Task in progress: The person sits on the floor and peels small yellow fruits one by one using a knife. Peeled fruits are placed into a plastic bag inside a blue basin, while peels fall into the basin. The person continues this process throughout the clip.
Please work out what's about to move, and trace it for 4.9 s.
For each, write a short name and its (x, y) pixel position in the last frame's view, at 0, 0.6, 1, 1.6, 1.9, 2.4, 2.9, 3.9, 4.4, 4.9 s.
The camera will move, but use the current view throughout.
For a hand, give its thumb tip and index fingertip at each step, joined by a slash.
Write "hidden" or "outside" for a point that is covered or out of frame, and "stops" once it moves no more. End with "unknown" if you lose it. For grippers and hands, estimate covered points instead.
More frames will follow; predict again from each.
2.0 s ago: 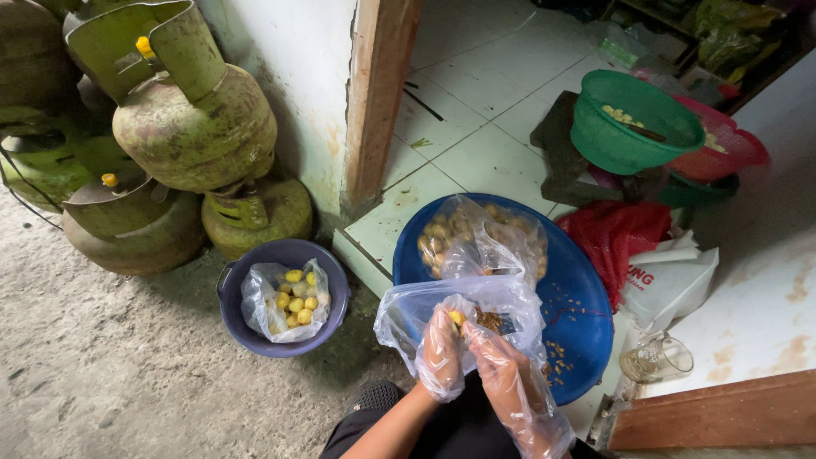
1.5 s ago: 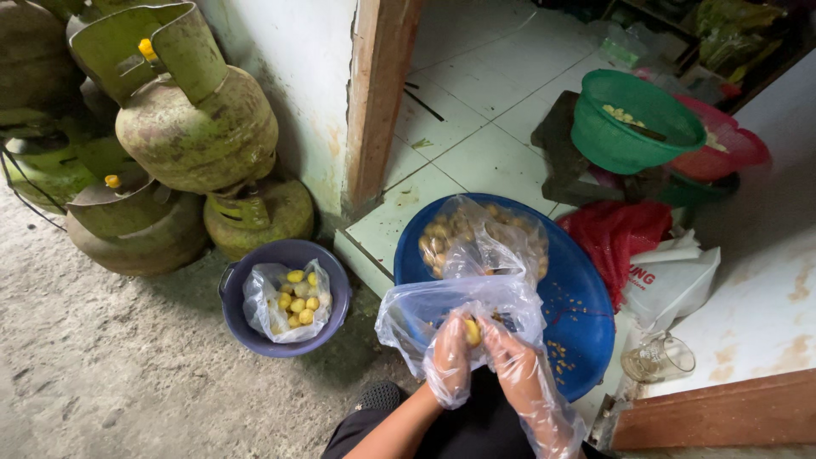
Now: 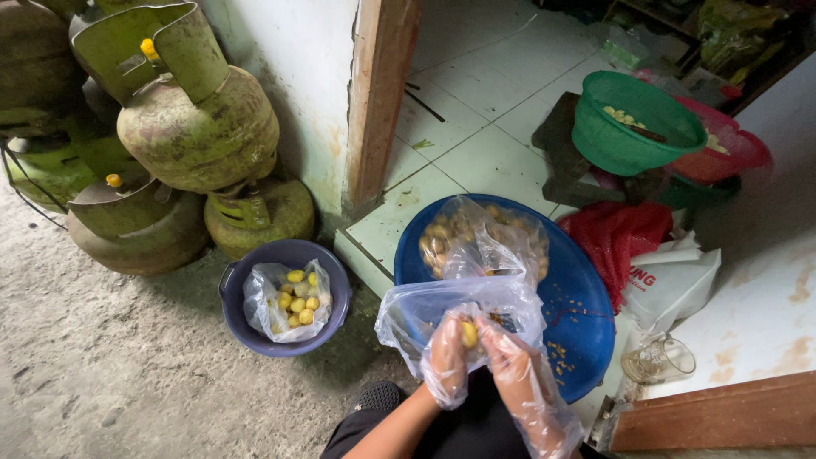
small peeled yellow fruit: (468, 333) (465, 335) (462, 314) (467, 318) (465, 321) (475, 327) (464, 320) (459, 321) (472, 319) (474, 317)
left hand: (452, 321)/(474, 328) (453, 321)/(472, 325) (447, 319)/(470, 306) (460, 315)/(476, 316) (453, 316)/(476, 313) (462, 320)/(484, 315) (455, 326)/(470, 323) (447, 317)/(462, 313) (467, 327)/(476, 311) (473, 328)/(478, 310)
right hand: (487, 337)/(481, 320) (487, 348)/(479, 331) (490, 344)/(485, 327) (486, 343)/(479, 324) (484, 343)/(478, 326) (494, 331)/(489, 316) (484, 343)/(478, 327) (510, 338)/(502, 318) (498, 335)/(496, 322) (500, 337)/(494, 322)

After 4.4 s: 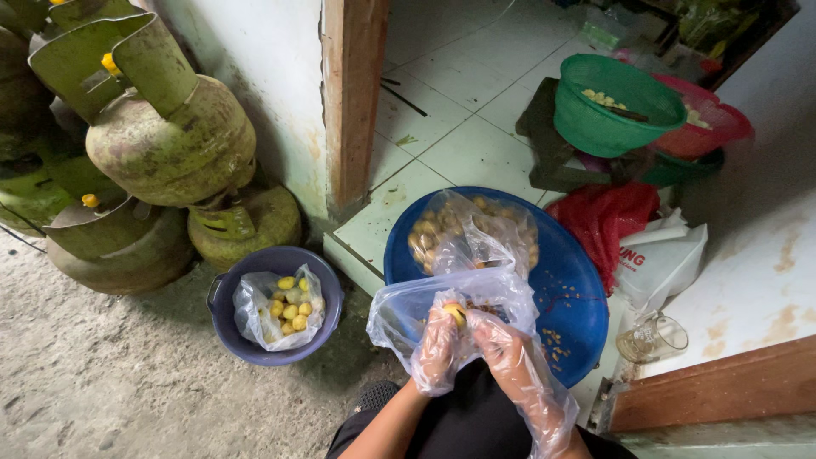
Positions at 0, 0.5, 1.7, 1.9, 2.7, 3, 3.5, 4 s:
small peeled yellow fruit: (454, 315) (455, 313) (456, 315) (447, 317) (432, 325) (433, 323) (453, 333) (435, 326)
small knife: (463, 315) (463, 316) hidden hidden (430, 339) (431, 337) stops
left hand: (449, 323)/(457, 306) (455, 323)/(460, 305) (440, 323)/(463, 301) (439, 308)/(460, 301) (423, 312)/(437, 317) (415, 314)/(437, 319) (439, 317)/(457, 323) (418, 309)/(436, 317)
right hand: (478, 329)/(476, 317) (479, 332)/(473, 316) (479, 332)/(470, 315) (467, 340)/(461, 322) (447, 353)/(440, 336) (448, 352)/(438, 332) (466, 331)/(458, 315) (452, 351)/(445, 335)

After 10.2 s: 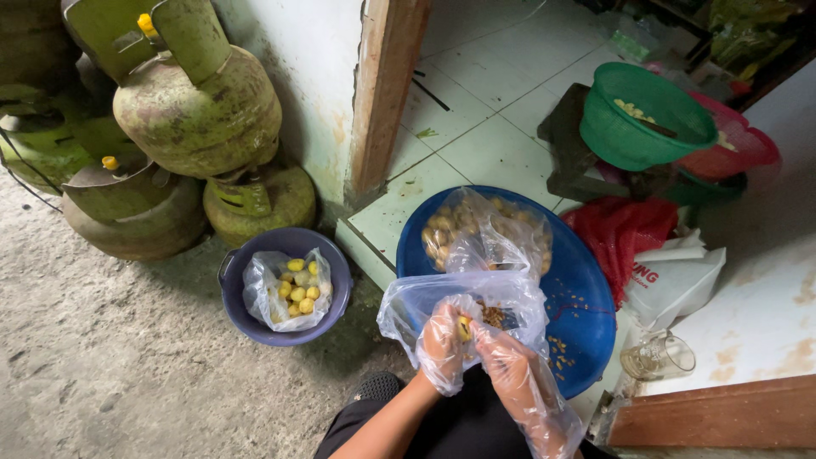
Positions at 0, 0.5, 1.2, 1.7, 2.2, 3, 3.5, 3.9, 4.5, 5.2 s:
small peeled yellow fruit: (464, 326) (472, 324) (481, 331) (449, 321) (398, 300) hidden hidden hidden hidden hidden
small knife: (469, 328) hidden hidden hidden hidden (485, 353) (508, 314) (514, 305) (523, 292) (538, 265)
left hand: (447, 310)/(467, 321) (457, 311)/(469, 313) (467, 318)/(481, 316) (437, 304)/(471, 308) (386, 289)/(397, 292) (280, 290)/(299, 290) (323, 295)/(335, 291) (402, 295)/(408, 273) (484, 271)/(489, 245) (453, 263)/(453, 258)
right hand: (481, 346)/(475, 327) (490, 341)/(484, 323) (495, 330)/(488, 312) (509, 335)/(498, 312) (493, 343)/(487, 319) (496, 367)/(504, 349) (518, 330)/(521, 318) (512, 299)/(510, 281) (540, 311)/(533, 297) (552, 280)/(550, 269)

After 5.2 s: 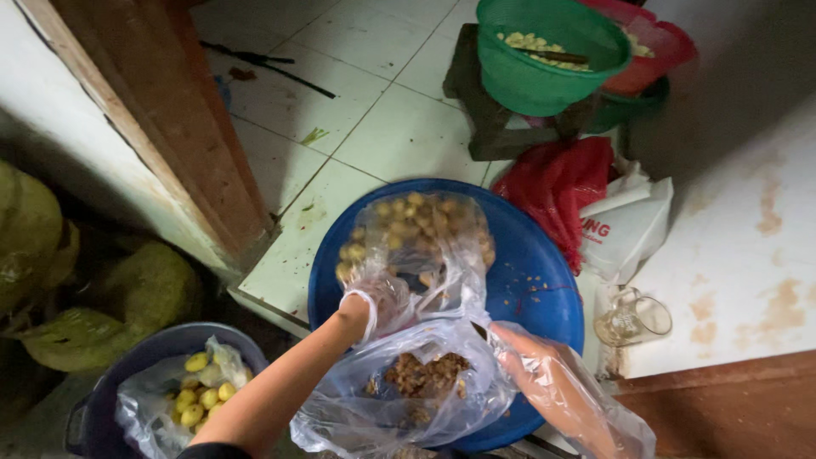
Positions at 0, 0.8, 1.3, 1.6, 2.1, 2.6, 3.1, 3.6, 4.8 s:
small brown-skinned yellow fruit: hidden hidden hidden hidden hidden hidden (373, 287) (419, 348) (431, 422)
small knife: (481, 331) (501, 339) (498, 338) (497, 339) (496, 345) (496, 347) (531, 359) (517, 375) (436, 449)
left hand: (392, 305)/(392, 295) (391, 283)/(399, 269) (366, 291)/(365, 284) (389, 276)/(391, 269) (384, 271)/(386, 263) (415, 284)/(414, 267) (355, 276)/(383, 282) (398, 334)/(420, 333) (424, 432)/(427, 397)
right hand: (502, 357)/(499, 330) (525, 366)/(520, 339) (522, 364)/(517, 338) (523, 365)/(516, 339) (522, 369)/(514, 341) (523, 373)/(513, 343) (544, 373)/(540, 364) (539, 406)/(540, 377) outside/(456, 456)

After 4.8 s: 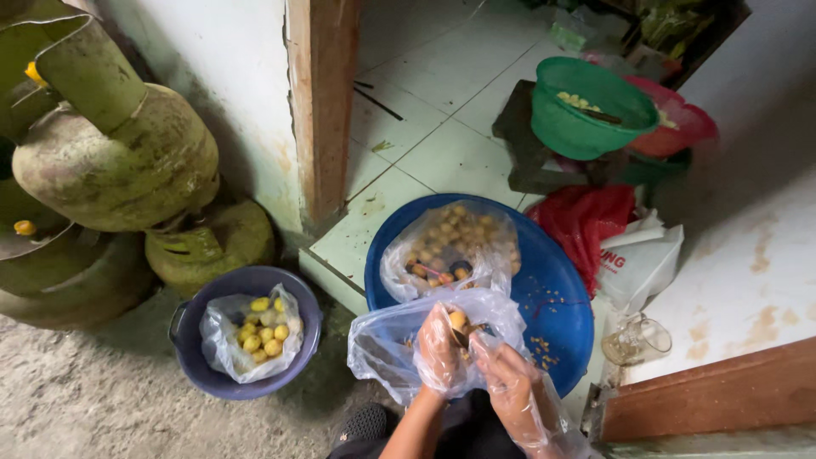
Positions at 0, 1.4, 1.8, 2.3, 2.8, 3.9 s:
small brown-skinned yellow fruit: (458, 320) (450, 336) (454, 337) (444, 334) (436, 333) (463, 346)
small knife: (460, 338) (453, 334) (464, 325) (454, 334) (436, 352) (461, 323)
left hand: (455, 318)/(454, 310) (435, 327)/(449, 331) (431, 318)/(455, 327) (424, 317)/(444, 320) (421, 317)/(439, 313) (462, 336)/(465, 337)
right hand: (487, 366)/(474, 340) (469, 353)/(463, 337) (481, 346)/(472, 331) (473, 351)/(466, 335) (456, 368)/(448, 349) (472, 337)/(464, 329)

